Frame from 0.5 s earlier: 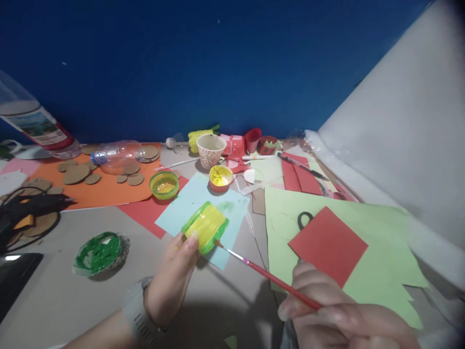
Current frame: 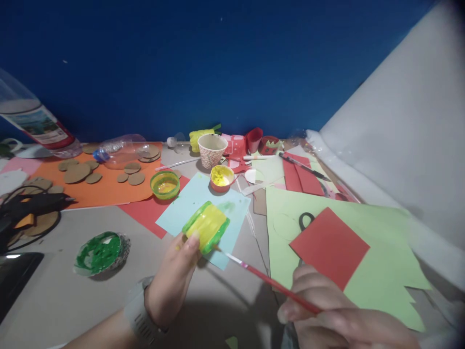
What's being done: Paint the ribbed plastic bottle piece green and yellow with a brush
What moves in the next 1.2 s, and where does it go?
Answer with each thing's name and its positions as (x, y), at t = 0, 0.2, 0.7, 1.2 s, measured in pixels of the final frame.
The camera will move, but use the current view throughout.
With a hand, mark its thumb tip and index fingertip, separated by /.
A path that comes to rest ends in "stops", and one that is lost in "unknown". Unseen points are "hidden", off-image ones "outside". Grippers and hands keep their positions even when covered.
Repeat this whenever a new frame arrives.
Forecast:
red-handled paintbrush: (296, 298) (295, 302) (306, 288) (307, 283)
right hand: (393, 336)/(344, 320) (385, 344)/(342, 332) (388, 332)/(342, 320) (386, 326)/(341, 319)

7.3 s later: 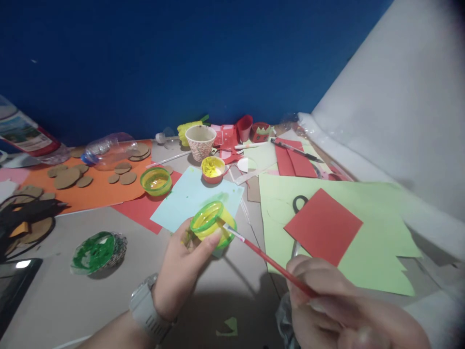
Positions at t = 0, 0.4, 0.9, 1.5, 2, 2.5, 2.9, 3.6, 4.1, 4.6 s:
yellow and green ribbed plastic bottle piece: (214, 227) (214, 226) (215, 224) (214, 226) (214, 231) (214, 231) (214, 234) (214, 237) stops
red-handled paintbrush: (298, 283) (301, 280) (306, 277) (310, 273) (321, 273) (324, 272) (332, 271) (344, 273) (351, 271) (353, 273)
left hand: (218, 227)/(218, 217) (218, 227)/(218, 217) (220, 228)/(219, 217) (220, 227)/(220, 217) (212, 233)/(217, 219) (210, 237)/(215, 219) (208, 240)/(214, 221) (207, 241)/(213, 223) (209, 243)/(212, 225) (206, 239)/(211, 223)

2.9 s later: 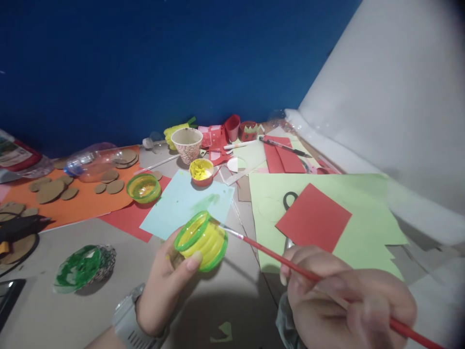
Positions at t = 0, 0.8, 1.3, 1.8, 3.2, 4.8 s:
red-handled paintbrush: (308, 274) (320, 275) (326, 273) (329, 274) (315, 268) (305, 276)
right hand: (356, 300)/(325, 304) (373, 286)/(342, 294) (382, 286)/(346, 293) (360, 273)/(333, 283) (323, 259)/(311, 265) (326, 268)/(313, 270)

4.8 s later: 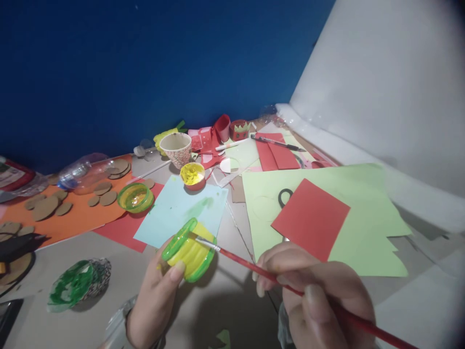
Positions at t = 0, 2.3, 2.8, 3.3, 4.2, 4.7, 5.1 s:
yellow and green ribbed plastic bottle piece: (190, 250) hidden (149, 256) (165, 245) (181, 238) stops
red-handled paintbrush: (285, 284) outside (142, 261) (261, 221) (273, 243) (275, 242) (268, 255)
right hand: (308, 274)/(292, 277) outside unknown

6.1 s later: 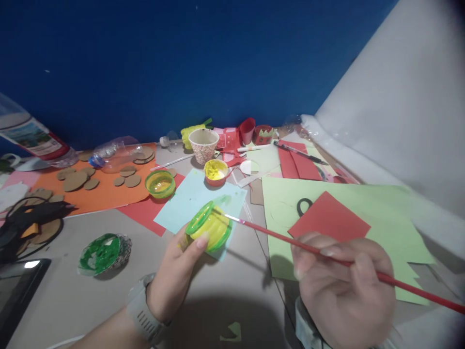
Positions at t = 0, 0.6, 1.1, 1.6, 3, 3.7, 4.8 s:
red-handled paintbrush: (320, 252) (321, 245) (317, 250) (325, 239) (327, 236) (321, 259) (316, 263)
left hand: (206, 228)/(214, 224) (205, 229)/(212, 215) (207, 229)/(213, 214) (206, 229)/(212, 213) (202, 230)/(213, 214) (209, 230)/(215, 220) (208, 230)/(214, 214)
right hand: (347, 242)/(324, 254) (347, 230)/(328, 243) (345, 234)/(325, 248) (344, 230)/(329, 240) (342, 232)/(327, 237) (359, 250)/(328, 262) (362, 254)/(331, 267)

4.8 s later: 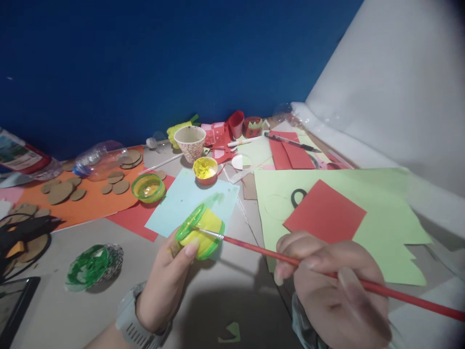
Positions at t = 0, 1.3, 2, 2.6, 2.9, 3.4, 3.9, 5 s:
red-handled paintbrush: (302, 264) (301, 282) (289, 288) (278, 294) (279, 294) (309, 278) (315, 269) (334, 240)
left hand: (195, 234)/(203, 215) (198, 234)/(201, 212) (197, 229)/(196, 212) (197, 230)/(198, 212) (198, 231)/(196, 211) (202, 231)/(207, 237) (201, 235)/(208, 230) (191, 252)/(196, 228)
right hand: (350, 250)/(317, 268) (331, 298)/(296, 284) unknown

